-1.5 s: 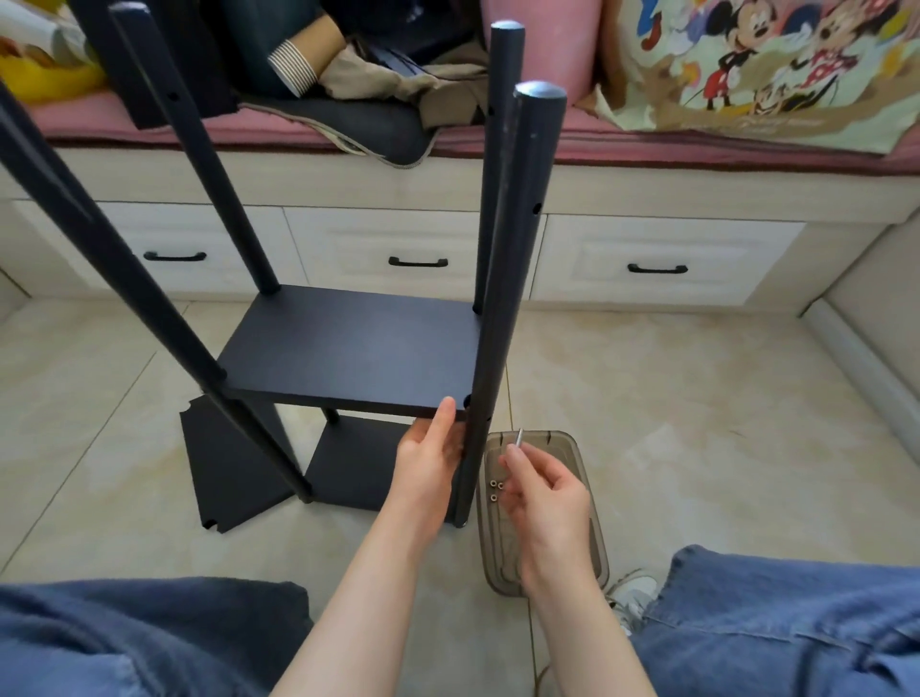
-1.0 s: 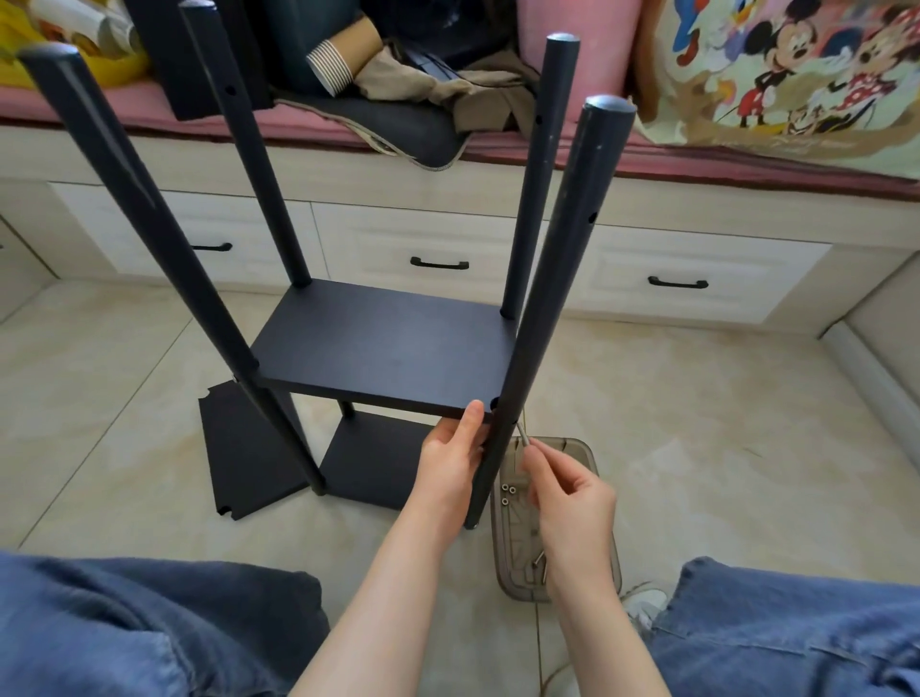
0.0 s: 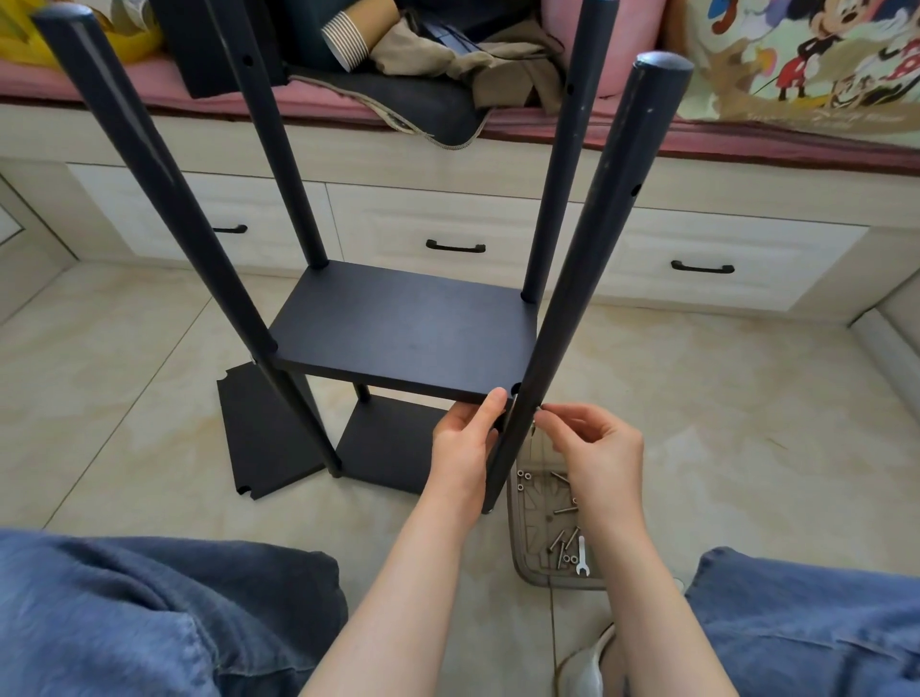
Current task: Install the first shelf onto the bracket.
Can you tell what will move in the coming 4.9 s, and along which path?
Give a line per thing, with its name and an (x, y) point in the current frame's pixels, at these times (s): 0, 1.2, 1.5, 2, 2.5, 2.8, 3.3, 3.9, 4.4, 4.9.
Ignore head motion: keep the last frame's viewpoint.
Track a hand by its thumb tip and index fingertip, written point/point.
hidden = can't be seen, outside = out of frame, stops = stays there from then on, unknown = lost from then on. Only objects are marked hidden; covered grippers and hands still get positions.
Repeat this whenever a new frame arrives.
left hand: (501, 391)/(512, 393) (503, 391)/(513, 395) (503, 390)/(512, 395) (502, 383)/(513, 389) (505, 376)/(514, 385) (502, 375)/(513, 384) (503, 380)/(514, 388) (508, 381)/(511, 411) (544, 409)/(515, 382) (537, 401)/(521, 372)
right hand: (537, 411)/(540, 408) (534, 404)/(544, 405) (531, 409)/(545, 384) (537, 406)/(530, 368) (538, 412)/(530, 377) (535, 410)/(537, 353) (533, 405)/(540, 365) (536, 413)/(530, 363) (534, 408)/(533, 358) (524, 338)/(506, 372)

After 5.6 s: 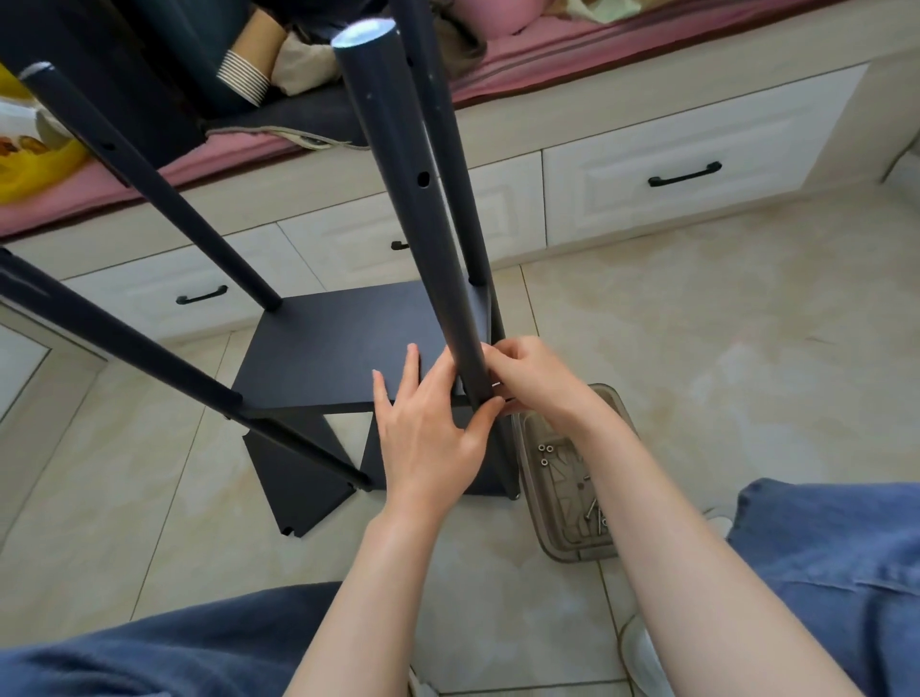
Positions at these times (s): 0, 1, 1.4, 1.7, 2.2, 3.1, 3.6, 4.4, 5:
black four-pole shelf rack: (362, 349) (372, 347) (381, 341) (383, 340) (377, 345) (356, 348) (283, 324) (190, 315) (237, 415)
left hand: (494, 393)/(465, 344) (493, 393)/(463, 369) (492, 393)/(464, 365) (493, 394)/(465, 367) (490, 391)/(461, 366) (493, 386)/(462, 351) (415, 305)/(387, 304) (215, 301)/(200, 303) (229, 426)/(239, 410)
right hand: (470, 340)/(469, 372) (575, 485)/(573, 487) (550, 466)/(541, 457) (560, 470)/(553, 468) (546, 458)/(547, 455) (496, 362)/(495, 373) (422, 293)/(431, 308) (252, 284)/(269, 283) (262, 368)/(271, 363)

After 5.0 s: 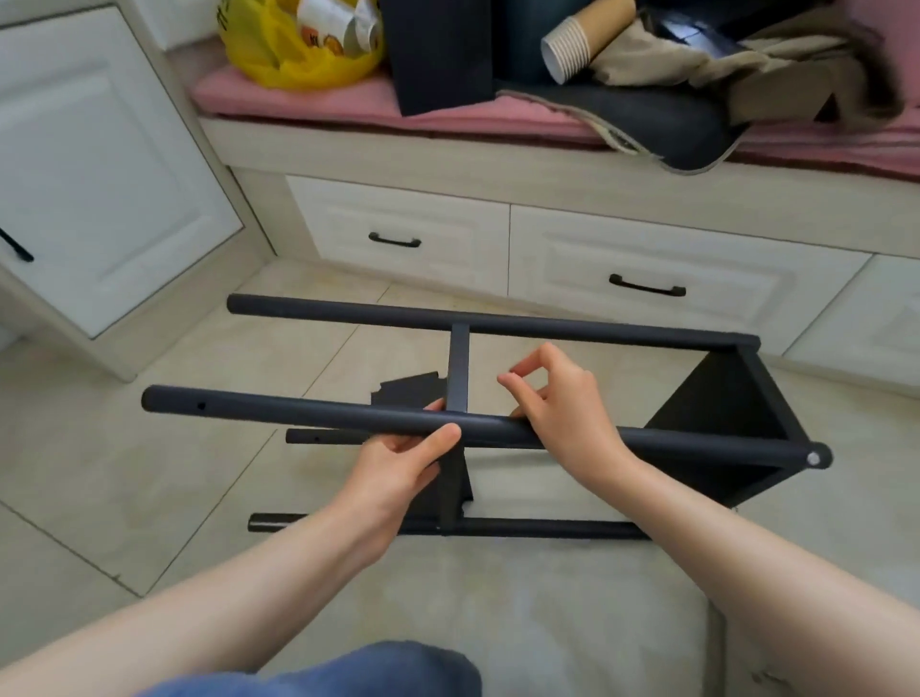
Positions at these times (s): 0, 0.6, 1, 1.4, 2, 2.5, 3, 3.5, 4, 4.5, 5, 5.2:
black four-pole shelf rack: (457, 417) (441, 450) (437, 452) (434, 445) (439, 435) (440, 442) (443, 441) (443, 438) (442, 440) stops
silver bolt: hidden hidden hidden hidden (435, 482) (439, 487) (440, 488) (442, 488) (442, 490) (435, 508) stops
left hand: (461, 435)/(451, 407) (444, 491)/(442, 486) (441, 475)/(383, 484) (437, 483)/(402, 488) (443, 487)/(402, 485) (448, 487)/(405, 471) (450, 490)/(444, 417) (453, 482)/(454, 413) (451, 485)/(455, 418) (448, 504)/(451, 433) stops
right hand: (501, 376)/(517, 377) (487, 432)/(504, 435) (482, 437)/(498, 442) (474, 367)/(488, 367) (424, 327)/(442, 333) (423, 333)/(441, 339) (425, 338)/(445, 345) (421, 340)/(437, 346) (485, 432)/(477, 431) (453, 475)/(447, 479) (451, 486)/(450, 486) (450, 487)/(448, 487)

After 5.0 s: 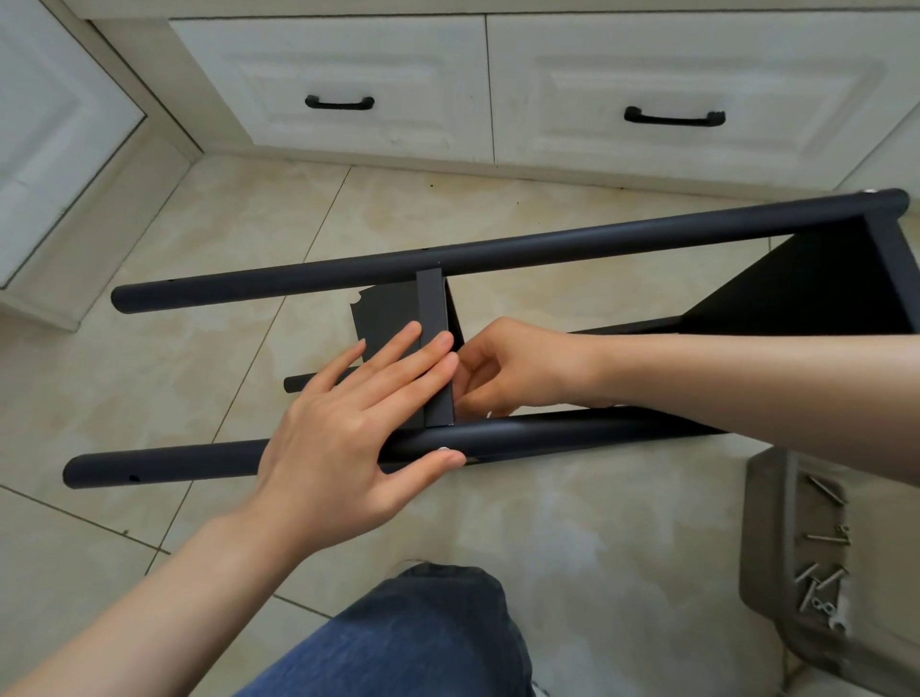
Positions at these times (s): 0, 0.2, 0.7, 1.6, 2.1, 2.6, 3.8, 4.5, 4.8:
black four-pole shelf rack: (438, 366) (439, 367) (438, 367) (438, 367) (439, 368) (437, 374) (436, 386) stops
silver bolt: (443, 450) (443, 450) (444, 450) (444, 449) (444, 450) (443, 460) (443, 478) stops
left hand: (460, 445)/(450, 353) (458, 446)/(448, 352) (460, 446)/(449, 351) (461, 445)/(449, 350) (459, 446)/(450, 352) (460, 455)/(449, 360) (461, 470)/(447, 375) stops
right hand: (458, 409)/(458, 412) (458, 410)/(455, 412) (453, 405)/(448, 416) (445, 409)/(444, 427) (443, 412)/(444, 431) (448, 421)/(442, 435) (442, 435)/(446, 454) (444, 437)/(442, 453) (440, 438)/(437, 457)

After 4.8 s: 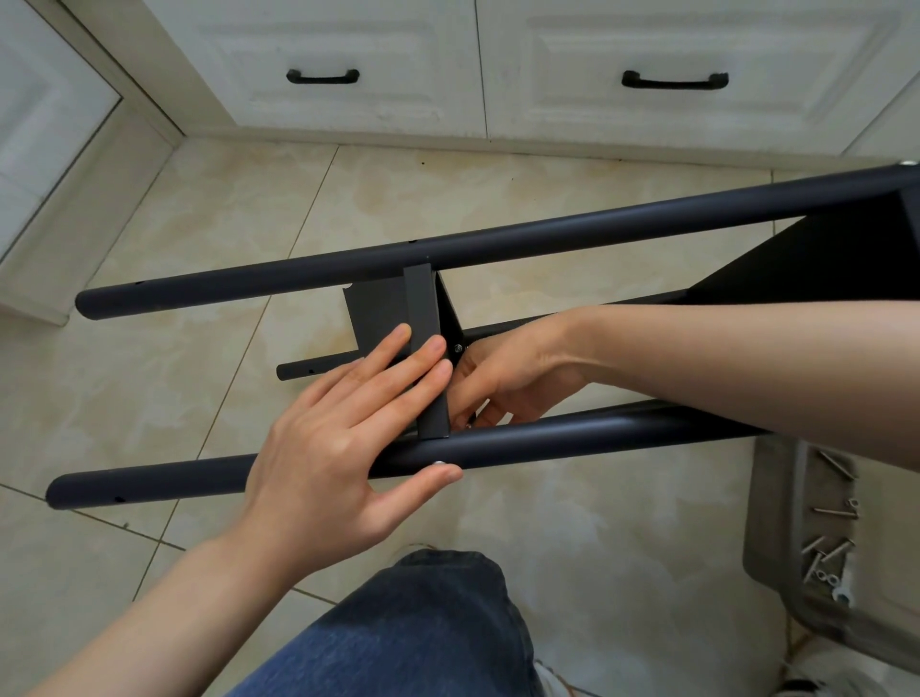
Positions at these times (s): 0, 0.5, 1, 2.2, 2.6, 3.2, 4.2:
black four-pole shelf rack: (430, 369) (431, 369) (431, 369) (430, 367) (431, 366) (431, 365) (437, 349)
silver bolt: (438, 463) (440, 463) (439, 463) (437, 461) (438, 460) (438, 456) (437, 409)
left hand: (458, 457)/(441, 359) (457, 456)/(442, 358) (456, 456)/(438, 358) (458, 455)/(441, 356) (457, 453)/(443, 356) (458, 449)/(442, 354) (450, 411)/(441, 312)
right hand: (437, 423)/(435, 442) (446, 420)/(448, 436) (444, 425)/(443, 440) (447, 418)/(446, 433) (446, 418)/(448, 436) (441, 414)/(444, 433) (464, 261)/(453, 276)

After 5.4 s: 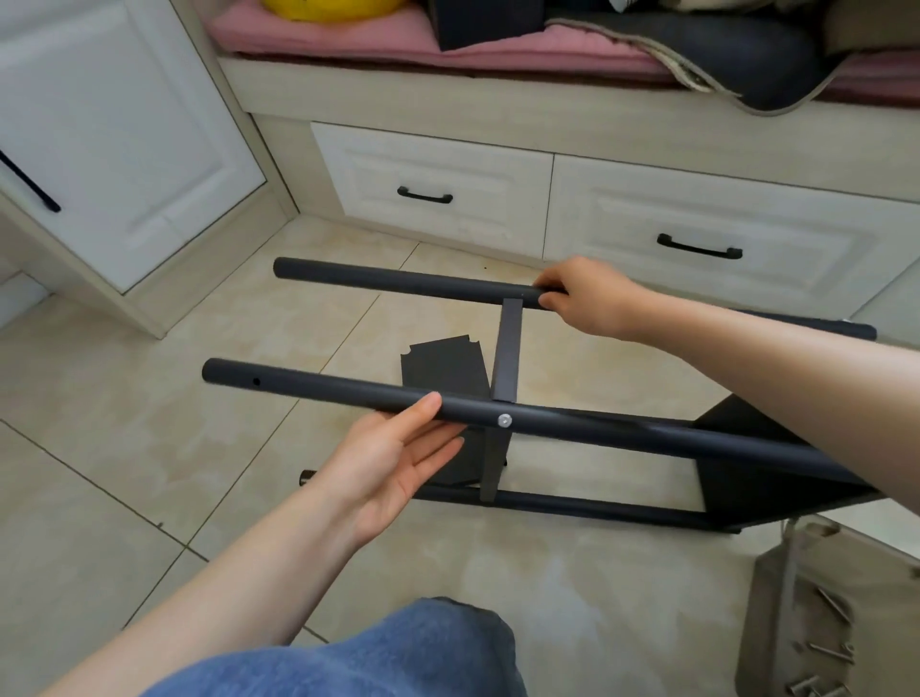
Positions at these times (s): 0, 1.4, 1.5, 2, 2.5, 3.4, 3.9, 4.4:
black four-pole shelf rack: (503, 395) (738, 332) (736, 343) (741, 334) (744, 353) (777, 380) (710, 356) (692, 356)
silver bolt: (505, 421) (620, 425) (600, 443) hidden hidden hidden hidden hidden
left hand: (437, 399)/(449, 397) (645, 288)/(651, 247) (621, 304)/(628, 260) (611, 336)/(617, 287) (583, 377)/(593, 337) (765, 500)/(769, 452) (762, 536)/(731, 402) (745, 508)/(715, 413)
right hand: (547, 292)/(539, 299) outside/(901, 262) outside outside (862, 441)/(912, 350) (913, 462)/(898, 421) (888, 467)/(898, 424) (884, 466)/(844, 419)

